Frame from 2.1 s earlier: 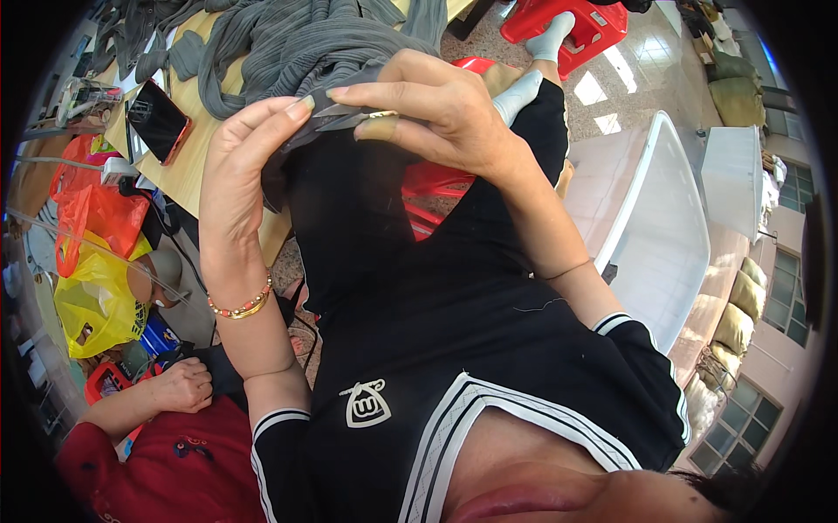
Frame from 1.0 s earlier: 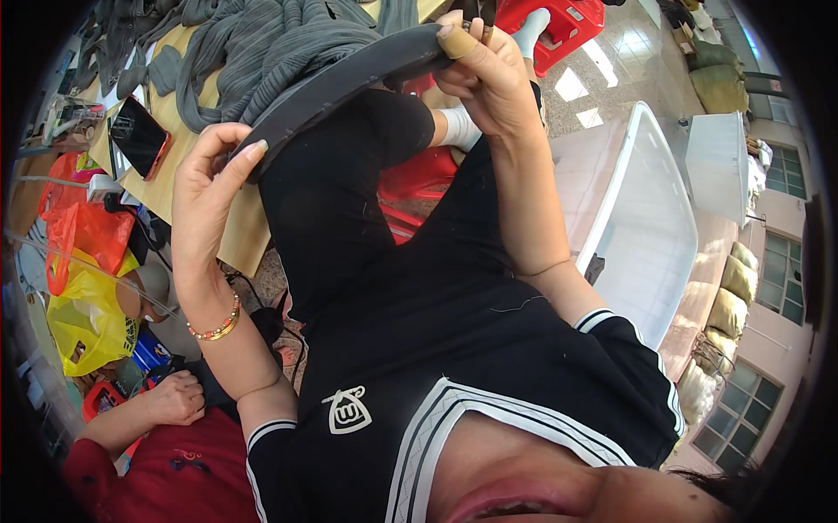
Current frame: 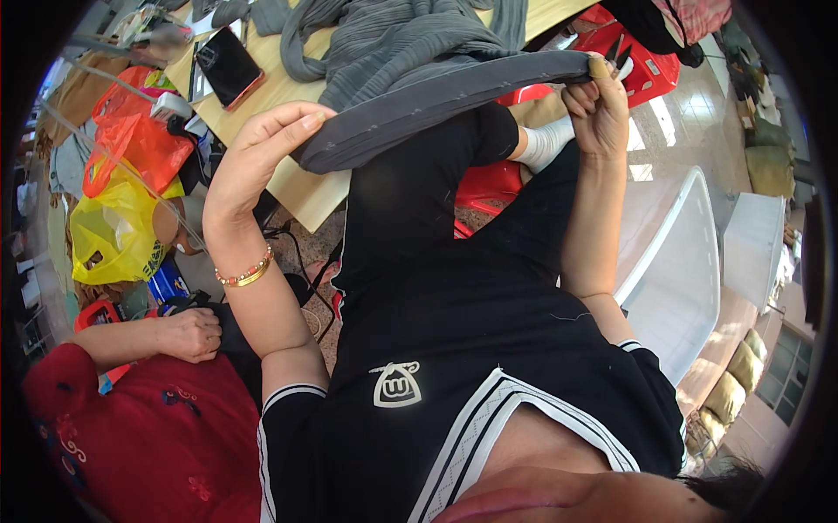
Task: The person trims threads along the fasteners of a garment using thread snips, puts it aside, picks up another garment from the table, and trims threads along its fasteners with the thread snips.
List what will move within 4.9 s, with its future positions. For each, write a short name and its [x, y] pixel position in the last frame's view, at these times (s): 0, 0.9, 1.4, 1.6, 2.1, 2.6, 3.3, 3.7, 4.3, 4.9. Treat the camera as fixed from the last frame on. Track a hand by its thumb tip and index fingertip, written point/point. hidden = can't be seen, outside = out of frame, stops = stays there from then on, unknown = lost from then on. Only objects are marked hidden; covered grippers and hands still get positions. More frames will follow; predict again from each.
gray ribbed knit garment: [412, 72] [419, 53] [417, 46] [421, 43] [421, 49] [465, 22] [445, 55] [435, 51] [421, 45] [412, 54]
metal thread snips: [618, 52] hidden hidden hidden hidden hidden hidden [434, 111] [396, 105] [370, 133]
left hand: [316, 117]/[335, 120] [300, 122]/[303, 106] [282, 124]/[293, 105] [276, 122]/[285, 106] [245, 133]/[253, 94] [294, 177]/[317, 155] [347, 164]/[333, 137] [333, 129]/[342, 114] [298, 124]/[314, 108] [311, 121]/[328, 125]
right hand: [598, 60]/[595, 69] [650, 56]/[644, 64] [644, 37]/[641, 53] [648, 35]/[646, 56] [641, 36]/[639, 60] [685, 50]/[668, 41] outside [442, 130]/[430, 85] [414, 124]/[394, 83] [397, 149]/[370, 110]

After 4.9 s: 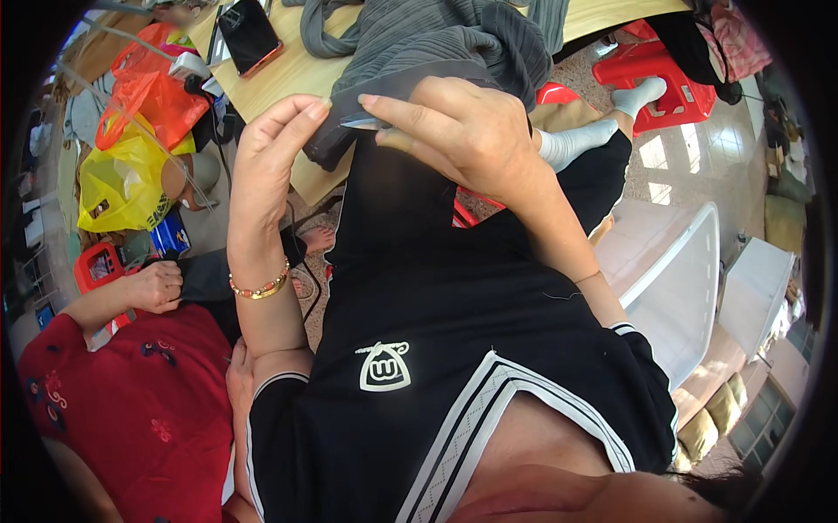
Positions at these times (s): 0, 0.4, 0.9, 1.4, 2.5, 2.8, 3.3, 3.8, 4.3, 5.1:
gray ribbed knit garment: [419, 50] [420, 56] [430, 27] [431, 28] [422, 26] stops
metal thread snips: [369, 123] [364, 130] [413, 87] [426, 88] [454, 195] [493, 169] [433, 73] [429, 75] [442, 64] [437, 68]
left hand: [314, 104]/[332, 108] [310, 104]/[329, 106] [398, 150]/[404, 162] [300, 123]/[305, 125] [314, 128]/[326, 123] [322, 151]/[331, 141] [321, 137]/[317, 118] [318, 134]/[317, 117] [320, 129]/[322, 114] [324, 131]/[326, 116]
right hand: [396, 140]/[370, 102] [393, 144]/[366, 107] [401, 94]/[416, 70] [404, 91]/[422, 74] [459, 183]/[433, 162] [456, 148]/[451, 126] [427, 77]/[411, 53] [428, 78]/[418, 65] [430, 69]/[424, 61] [434, 68]/[430, 66]

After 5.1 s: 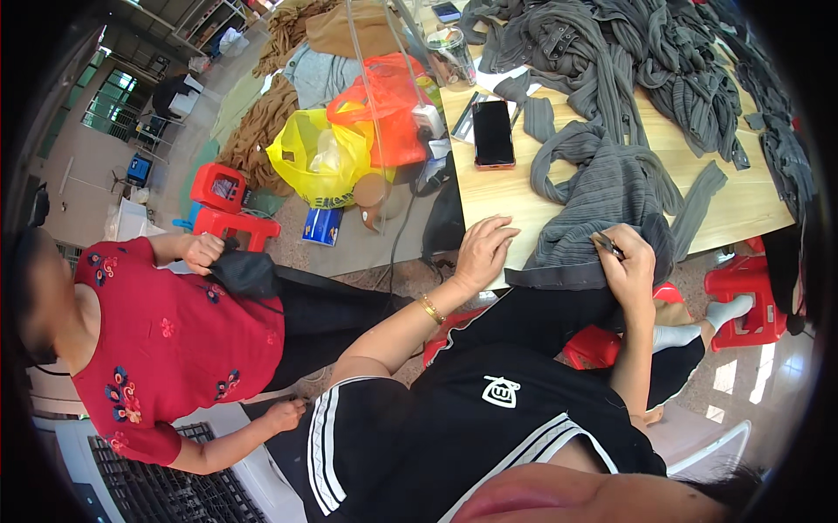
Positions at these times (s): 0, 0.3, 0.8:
metal thread snips: [608, 245] [598, 233] [578, 216]
right hand: [606, 243]/[604, 241] [599, 234]/[599, 232] [581, 229]/[588, 229]

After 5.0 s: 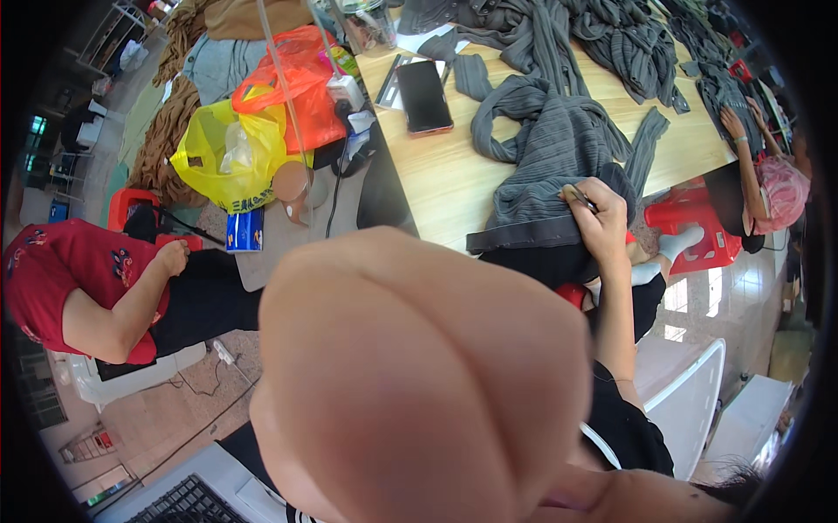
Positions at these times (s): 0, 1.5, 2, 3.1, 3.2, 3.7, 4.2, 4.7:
metal thread snips: [581, 199] [536, 179] [536, 182] [542, 190] [541, 189] [532, 195] [551, 192] [561, 201]
right hand: [571, 196]/[574, 197] [535, 190]/[538, 188] [534, 194]/[544, 192] [539, 197]/[542, 192] [538, 197]/[543, 191] [531, 203]/[533, 191] [549, 197]/[553, 192] [558, 202]/[560, 199]

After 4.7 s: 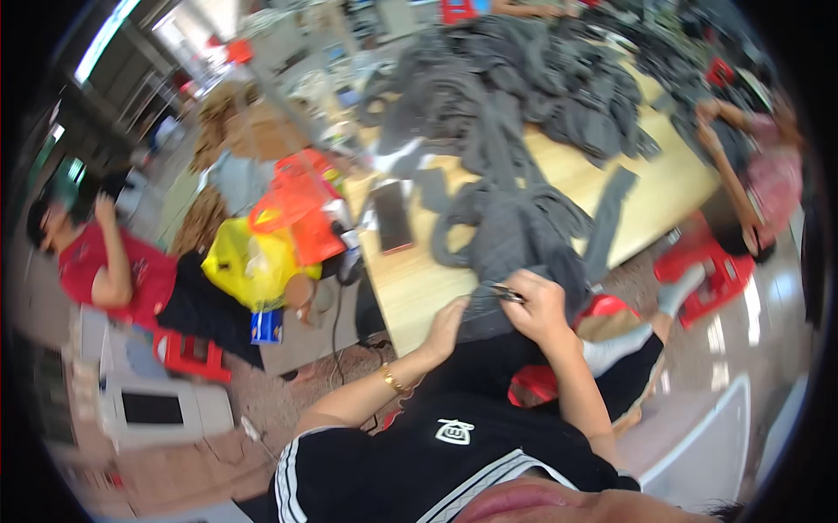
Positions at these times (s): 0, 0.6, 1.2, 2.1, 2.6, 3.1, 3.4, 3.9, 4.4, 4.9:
metal thread snips: [508, 294] [705, 122] [480, 262] [465, 280] [461, 282] [480, 278] stops
left hand: [458, 302]/[469, 302] [446, 306]/[452, 294] [462, 314]/[467, 303] [457, 314]/[461, 307] [447, 315]/[460, 305] [466, 317]/[467, 307] [469, 317]/[470, 307] [461, 313]/[471, 303] stops
right hand: [504, 296]/[508, 293] [697, 120]/[713, 114] [487, 265]/[475, 256] [462, 285]/[474, 283] [459, 289]/[471, 285] [474, 284]/[481, 280] stops

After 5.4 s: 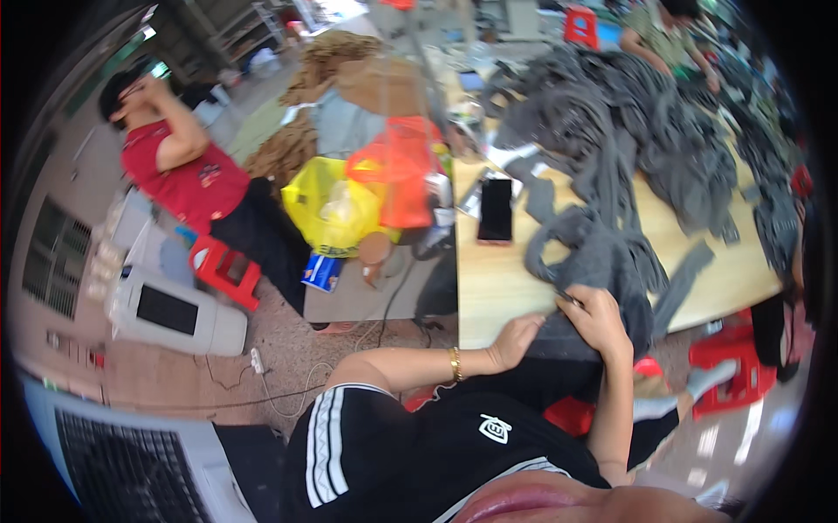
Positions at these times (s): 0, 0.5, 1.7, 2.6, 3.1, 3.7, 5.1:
metal thread snips: [568, 298] [573, 298] [579, 301] [565, 315] [560, 314] [551, 309] hidden
spare metal thread snips: [517, 192] [517, 192] [482, 188] [573, 27] [580, 7] [589, 16] hidden
left hand: [537, 329]/[542, 323] [538, 328]/[544, 313] [466, 211]/[470, 191] [607, 59]/[590, 26] [629, 47]/[608, 22] [643, 57]/[632, 21] [760, 174]/[756, 164]
right hand: [563, 301]/[570, 303] [565, 298]/[569, 302] [570, 301]/[574, 303] [567, 321]/[575, 315] [562, 320]/[571, 314] [553, 318]/[565, 313] [573, 313]/[580, 309]

